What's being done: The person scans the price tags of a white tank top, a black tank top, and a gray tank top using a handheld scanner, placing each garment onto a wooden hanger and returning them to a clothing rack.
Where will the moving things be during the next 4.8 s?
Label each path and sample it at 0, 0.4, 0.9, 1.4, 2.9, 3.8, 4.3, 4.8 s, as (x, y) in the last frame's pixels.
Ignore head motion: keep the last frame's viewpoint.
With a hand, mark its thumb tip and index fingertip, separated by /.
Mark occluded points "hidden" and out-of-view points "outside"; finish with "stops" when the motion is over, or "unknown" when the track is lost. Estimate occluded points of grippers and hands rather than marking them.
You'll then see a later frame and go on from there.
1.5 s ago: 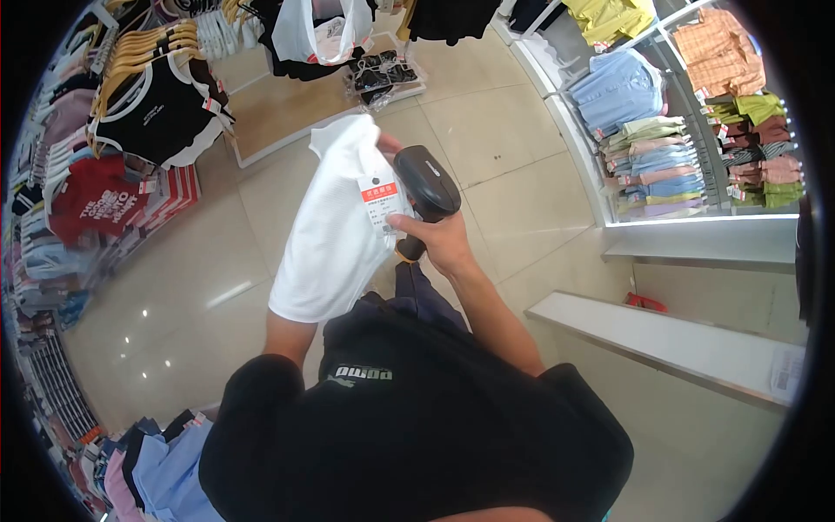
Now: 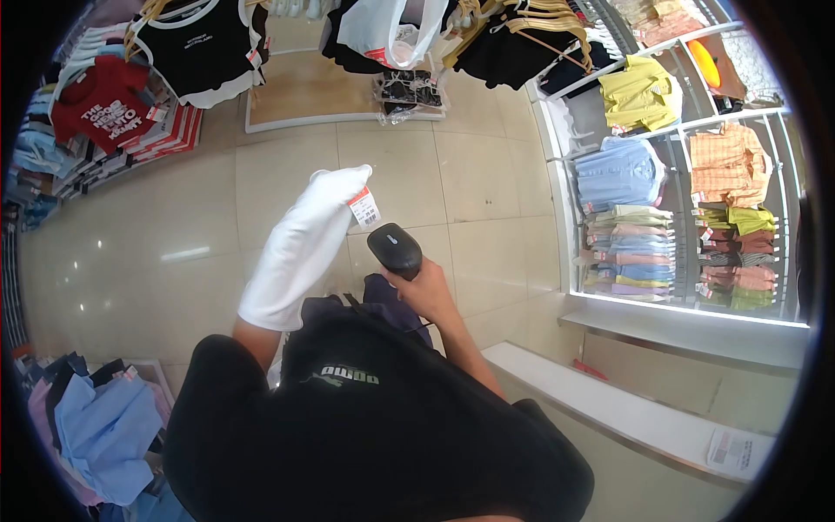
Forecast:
black handheld barcode scanner: (395, 251) (396, 251) (424, 234) (419, 249) (528, 222) (554, 172) (591, 101) (608, 59)
plain white tank top: (300, 248) (299, 248) (311, 255) (316, 261) (464, 225) (525, 151) (510, 92) (490, 60)
left hand: (337, 205)/(351, 205) (337, 207)/(349, 201) (362, 219)/(373, 208) (353, 224)/(361, 208) (420, 199)/(441, 213) (506, 110)/(509, 119) (516, 89)/(514, 93) (491, 59)/(489, 64)
right hand: (385, 271)/(397, 271) (386, 271)/(398, 273) (408, 254)/(412, 243) (405, 277)/(404, 255) (521, 227)/(517, 204) (550, 180)/(545, 177) (589, 107)/(589, 103) (606, 66)/(603, 56)

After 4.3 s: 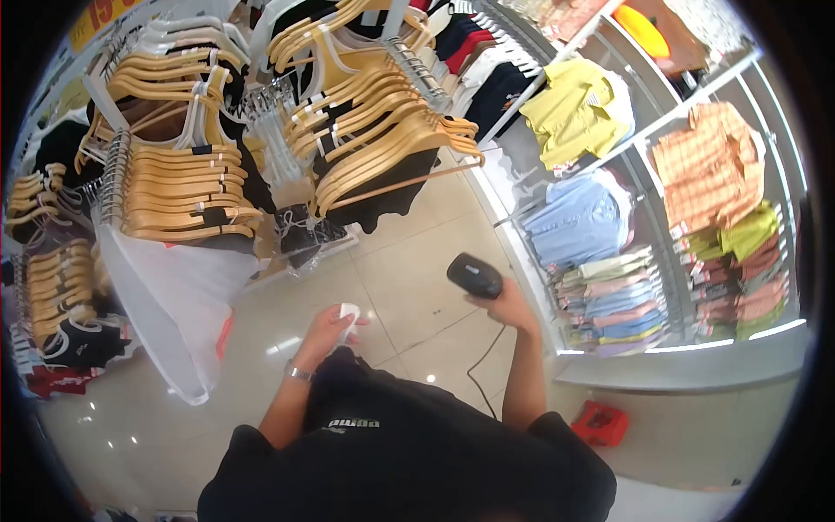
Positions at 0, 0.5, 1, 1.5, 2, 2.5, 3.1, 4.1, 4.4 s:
black handheld barcode scanner: (475, 277) (497, 162) (488, 123) (475, 128) (469, 136) (497, 128) (516, 100) (463, 119) (459, 123)
plain white tank top: (347, 321) (318, 263) (363, 245) (371, 253) (365, 267) (364, 260) (361, 263) (372, 257) (374, 254)
bunch of empty wooden hangers: (398, 144) (398, 144) (398, 144) (398, 144) (413, 150) (419, 128) (461, 164) stops
left hand: (352, 315)/(357, 312) (317, 265)/(320, 267) (344, 246)/(346, 253) (361, 261)/(364, 267) (367, 270)/(368, 276) (366, 267)/(366, 274) (364, 263)/(367, 269) stops
right hand: (467, 299)/(473, 277) (493, 184)/(487, 158) (504, 128)/(464, 114) (485, 130)/(454, 118) (481, 136)/(457, 133) (504, 123)/(485, 125) (522, 103)/(506, 98) (478, 125)/(445, 109) (476, 130)/(445, 114)

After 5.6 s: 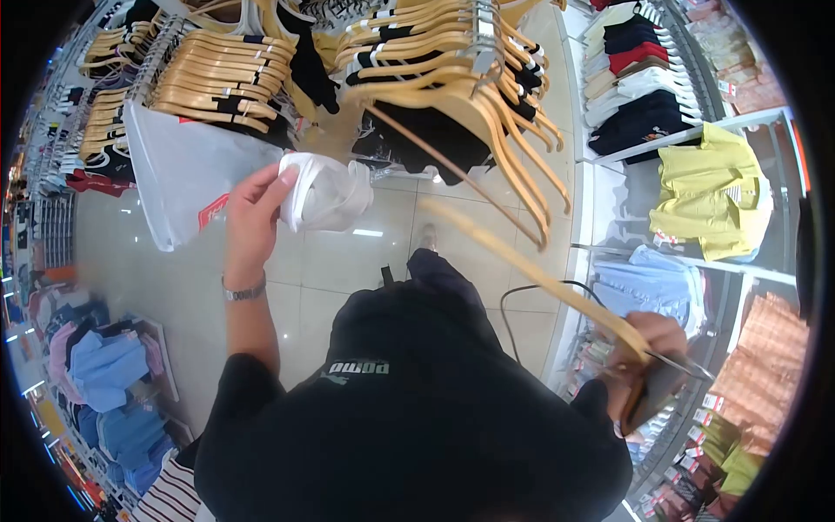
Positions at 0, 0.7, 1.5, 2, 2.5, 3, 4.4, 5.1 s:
black handheld barcode scanner: (652, 394) (525, 453) (439, 261) (437, 260) (491, 265) (491, 271) (481, 298) (662, 305)
plain white tank top: (326, 193) (349, 312) (342, 275) (350, 289) (370, 270) (368, 276) (381, 271) (568, 262)
wooden hanger: (613, 326) (472, 391) (495, 265) (371, 230) (332, 255) (324, 267) (403, 231) (627, 250)
left hand: (287, 172)/(300, 162) (323, 369)/(325, 343) (306, 367)/(295, 358) (263, 346)/(256, 336) (264, 326)/(265, 320) (269, 323)/(272, 318) (318, 274)/(322, 258) (495, 76)/(469, 56)
right hand: (641, 374)/(633, 361) (486, 451)/(500, 433) (425, 263)/(425, 256) (431, 261)/(423, 254) (483, 263)/(479, 252) (480, 266)/(483, 259) (477, 318)/(478, 284) (657, 312)/(659, 290)

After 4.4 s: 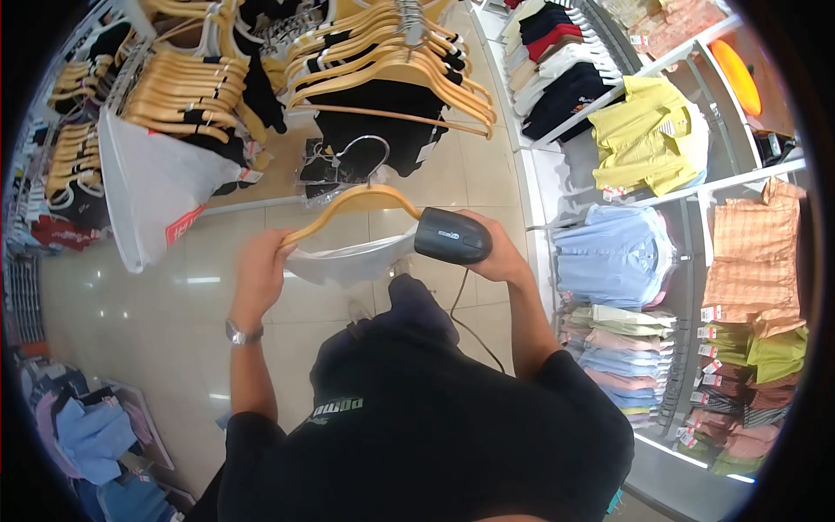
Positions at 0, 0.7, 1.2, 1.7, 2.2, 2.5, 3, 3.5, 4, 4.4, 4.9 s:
black handheld barcode scanner: (451, 236) (623, 212) (636, 167) (531, 87) (477, 90) (470, 89) (547, 103) (344, 197) (234, 288) (204, 275) (188, 268)
plain white tank top: (350, 264) (524, 213) (541, 174) (420, 128) (400, 131) (393, 136) (383, 145) (372, 153) stops
wooden hanger: (365, 197) (573, 175) (587, 135) (460, 49) (425, 66) (420, 70) hidden hidden hidden hidden hidden
bunch of empty wooden hangers: (402, 72) (423, 90) (407, 116) (405, 127) (402, 127) (406, 115) (393, 89) stops
white plastic bag: (157, 185) (157, 185) (157, 185) (157, 185) (157, 185) (157, 185) (157, 185) (157, 185) (157, 185) (152, 167) (186, 173)
left hand: (291, 248)/(293, 231) (423, 51)/(400, 39) (418, 62)/(407, 59) (418, 64)/(411, 67) (421, 58)/(413, 61) (427, 55)/(416, 56) (375, 101)/(355, 76) (186, 258)/(180, 245) (133, 303)/(127, 292) (140, 227)/(140, 207) (172, 215)/(172, 208)
right hand: (453, 257)/(445, 223) (621, 217)/(615, 202) (635, 169)/(627, 158) (539, 103)/(532, 81) (484, 104)/(475, 82) (475, 104)/(465, 83) (540, 122)/(544, 111) (349, 236)/(338, 211) (243, 299)/(245, 289) (214, 276)/(214, 269) (220, 259)/(222, 246)

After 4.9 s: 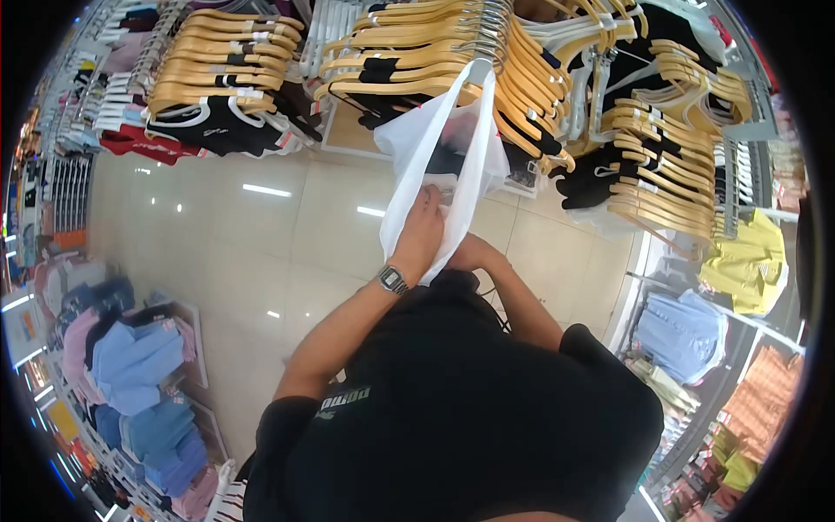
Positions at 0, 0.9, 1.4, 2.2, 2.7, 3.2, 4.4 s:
black handheld barcode scanner: (454, 297) (495, 319) (346, 350) (336, 481) (401, 475) (428, 462) (474, 466)
white tank top with black lettering: (441, 191) (327, 237) (314, 348) (336, 403) (396, 423) (396, 441) (418, 435)
left hand: (434, 220)/(432, 209) (248, 234)/(278, 207) (301, 433)/(304, 429) (312, 404)/(328, 381) (369, 446)/(385, 430) (387, 461)/(402, 456) (376, 445)/(384, 433)
right hand: (441, 262)/(440, 245) (469, 345)/(474, 317) (354, 393)/(330, 340) (325, 470)/(323, 465) (390, 480)/(392, 450) (405, 469)/(417, 452) (446, 461)/(464, 456)

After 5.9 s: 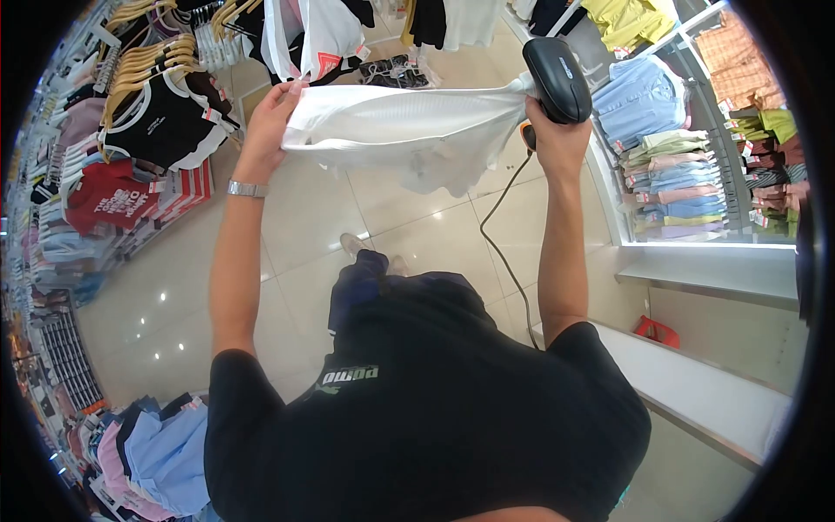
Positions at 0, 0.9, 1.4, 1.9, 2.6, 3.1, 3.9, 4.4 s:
black handheld barcode scanner: (556, 85) (574, 112) (527, 80) (495, 188) (429, 124) (458, 99) (423, 138) (457, 170)
white tank top with black lettering: (411, 128) (420, 174) (457, 207) (409, 175) (336, 164) (314, 118) (308, 128) (317, 178)
left hand: (296, 85)/(307, 83) (270, 139)/(283, 111) (459, 178)/(469, 153) (433, 190)/(440, 157) (340, 169)/(346, 151) (277, 110)/(289, 109) (294, 135)/(309, 106) (247, 171)/(246, 147)
right hand: (530, 96)/(535, 93) (547, 143)/(555, 100) (514, 101)/(519, 97) (506, 209)/(483, 185) (434, 138)/(420, 130) (464, 120)/(447, 90) (410, 167)/(411, 134) (427, 201)/(448, 149)

